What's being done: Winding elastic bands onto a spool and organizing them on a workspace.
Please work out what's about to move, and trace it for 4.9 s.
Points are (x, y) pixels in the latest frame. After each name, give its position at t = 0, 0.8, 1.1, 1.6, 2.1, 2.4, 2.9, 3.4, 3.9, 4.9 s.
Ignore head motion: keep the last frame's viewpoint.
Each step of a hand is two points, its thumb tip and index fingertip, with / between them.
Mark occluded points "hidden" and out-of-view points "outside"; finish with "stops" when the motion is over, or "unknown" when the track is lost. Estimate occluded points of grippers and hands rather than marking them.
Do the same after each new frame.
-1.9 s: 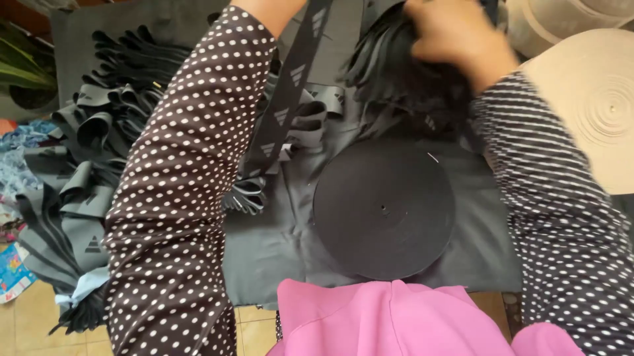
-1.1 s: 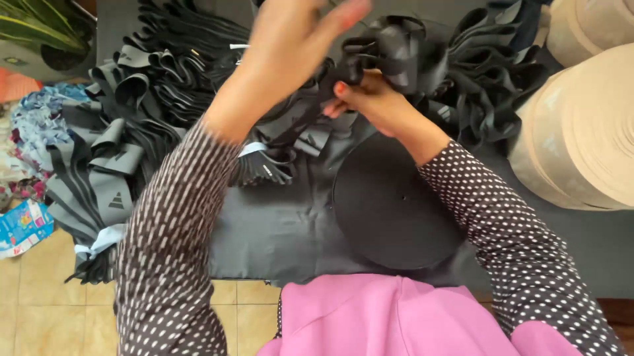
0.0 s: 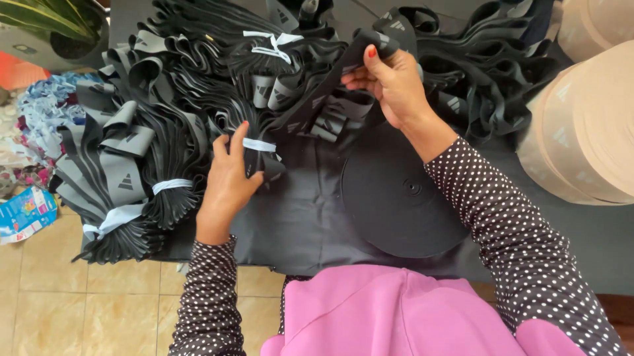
black elastic roll: (410, 188) (410, 188) (410, 188) (428, 197) (413, 210) (407, 211) stops
loose black and grey logo elastic strip: (352, 64) (370, 89) (404, 82) (403, 89) stops
left hand: (258, 176)/(243, 124) (247, 171)/(241, 121) (275, 164)/(261, 115) (367, 200)/(360, 178) (352, 189)/(358, 169) (404, 178)/(419, 160) (476, 171)/(476, 170) (481, 168)/(475, 168) (479, 159)/(474, 163) (479, 163)/(474, 165)
right hand: (368, 50)/(356, 57) (384, 106)/(382, 98) (467, 81)/(462, 77) (487, 178)/(486, 165) (480, 200)/(480, 183) (482, 197)/(481, 185) (489, 195)/(488, 196) (492, 189)/(492, 189) (491, 178)/(488, 178) (478, 182)/(481, 181)

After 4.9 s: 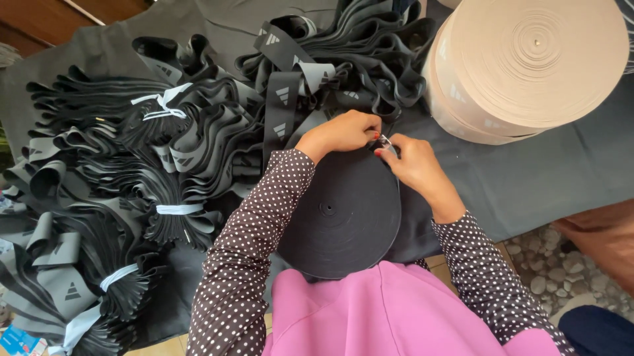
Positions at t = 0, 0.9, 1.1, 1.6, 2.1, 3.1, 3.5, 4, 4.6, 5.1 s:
loose black and grey logo elastic strip: (288, 91) (288, 91) (288, 91) (288, 91) (288, 91) (288, 91) (288, 91) (285, 97) (264, 95) (261, 117)
left hand: (377, 137)/(376, 139) (373, 138)/(370, 128) (382, 143)/(376, 132) (380, 147)/(370, 135) (371, 127)/(364, 121) (276, 243)/(261, 226) (280, 202)/(285, 186) (312, 137)/(318, 120) (270, 143)/(275, 125) (265, 235)/(263, 220)
right hand: (384, 154)/(388, 151) (405, 161)/(409, 164) (397, 154)/(401, 154) (393, 156)/(400, 154) (384, 151)/(388, 147) (368, 156)/(359, 148) (364, 153)/(354, 144) (365, 156)/(358, 148) (361, 152)/(358, 144) (341, 150)/(337, 145)

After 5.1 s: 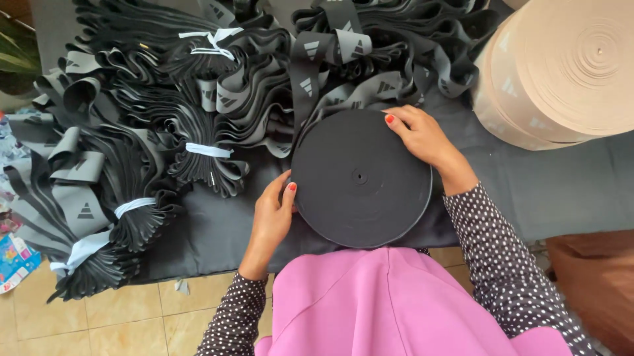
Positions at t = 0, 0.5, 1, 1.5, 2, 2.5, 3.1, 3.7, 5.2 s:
black elastic roll: (361, 178) (407, 188) (403, 185) (403, 185) (403, 185) (403, 185) (403, 185) (408, 185) (402, 182)
loose black and grey logo elastic strip: (317, 69) (332, 100) (323, 112) (320, 119) (267, 155) (220, 88) (268, 75) stops
left hand: (298, 187)/(295, 173) (337, 158)/(328, 158) (317, 162)/(316, 156) (314, 193)/(315, 187) (212, 170)/(218, 173) (110, 38)/(83, 19) (321, 159)/(323, 137) (351, 152)/(356, 132) (346, 143)/(357, 127)
right hand: (389, 120)/(384, 116) (464, 143)/(454, 141) (440, 124)/(435, 110) (398, 81)/(391, 77) (447, 80)/(441, 74) (453, 90)/(450, 88) (468, 87)/(470, 84) (477, 69)/(473, 70) (467, 127)/(473, 99)

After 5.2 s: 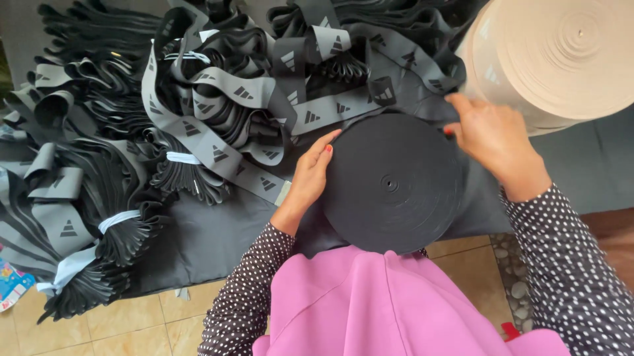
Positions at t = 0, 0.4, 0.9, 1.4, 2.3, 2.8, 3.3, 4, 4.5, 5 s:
black elastic roll: (390, 184) (390, 185) (391, 184) (388, 185) (393, 184) (391, 184) (387, 185) (407, 171) (437, 149) (407, 21)
untied bundle of folded black elastic: (386, 25) (386, 25) (386, 25) (386, 25) (386, 25) (386, 25) (386, 25) (386, 25) (386, 25) (380, 58)
left hand: (330, 150)/(340, 133) (340, 132)/(352, 124) (351, 127)/(372, 114) (405, 135)/(412, 114) (390, 143)/(391, 104) (354, 247)/(321, 170) (343, 231)/(316, 170) (349, 228)/(333, 142) (369, 76)/(372, 11) (323, 56)/(340, 35)
right hand: (450, 126)/(453, 97) (433, 118)/(434, 112) (441, 132)/(440, 126) (453, 150)/(444, 138) (436, 181)/(455, 155) (438, 183)/(452, 164) (441, 183)/(455, 165) (454, 178)/(473, 167) (495, 171)/(486, 158) (491, 35)/(472, 23)

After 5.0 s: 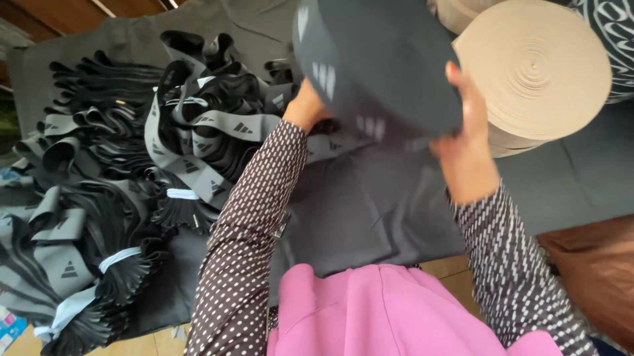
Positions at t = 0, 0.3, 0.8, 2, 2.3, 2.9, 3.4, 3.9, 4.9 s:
black elastic roll: (378, 64) outside outside outside outside outside outside outside outside
untied bundle of folded black elastic: (361, 96) (359, 108) (353, 135) (363, 142) stops
navy and beige fabric scraps: hidden (403, 35) (403, 35) (397, 78) (421, 86) (528, 46) (317, 8) (274, 49) (274, 49)
left hand: (309, 88)/(323, 70) (326, 156)/(346, 136) (329, 180)/(342, 157) (319, 22)/(293, 3) (334, 36)/(312, 9) (362, 40)/(335, 11) outside outside (393, 58)/(385, 22)
right hand: (454, 72)/(437, 61) outside outside (405, 56)/(407, 56) (423, 83)/(424, 75) (558, 34)/(542, 20) outside outside (424, 44)/(428, 50)

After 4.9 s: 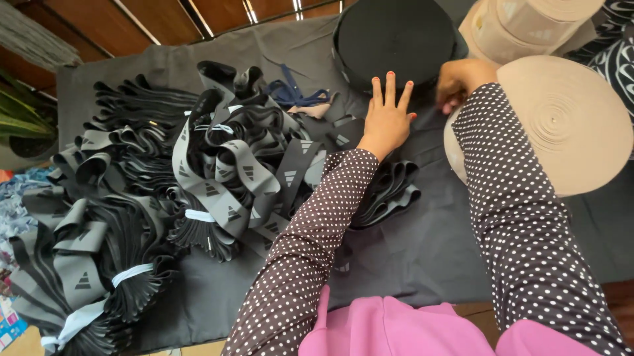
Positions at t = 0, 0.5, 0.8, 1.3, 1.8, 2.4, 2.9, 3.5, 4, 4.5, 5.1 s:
black elastic roll: (395, 44) (400, 42) (395, 40) (404, 41) (406, 45) (390, 123) stops
loose black and grey logo elastic strip: (246, 166) (246, 166) (246, 166) (246, 166) (246, 166) (246, 166) (260, 207) (326, 264) (304, 179) (291, 183) (290, 194)
left hand: (413, 114)/(408, 82) (413, 118)/(412, 81) (410, 118)/(410, 81) (415, 112)/(413, 76) (415, 107)/(412, 69) (259, 230)/(270, 209) (280, 318)/(294, 309) (279, 302)/(286, 278) (263, 279)/(262, 268) (264, 292)/(268, 293) (292, 311)/(287, 301)
right hand: (444, 105)/(448, 111) (492, 49)/(478, 50) (467, 43)/(463, 54) (469, 59)/(468, 69) (470, 69)/(470, 69) (401, 126)/(394, 127) (337, 281)/(341, 276) (457, 333)/(449, 325) (538, 218)/(530, 155) (367, 139)/(377, 130) (339, 277)/(342, 252)

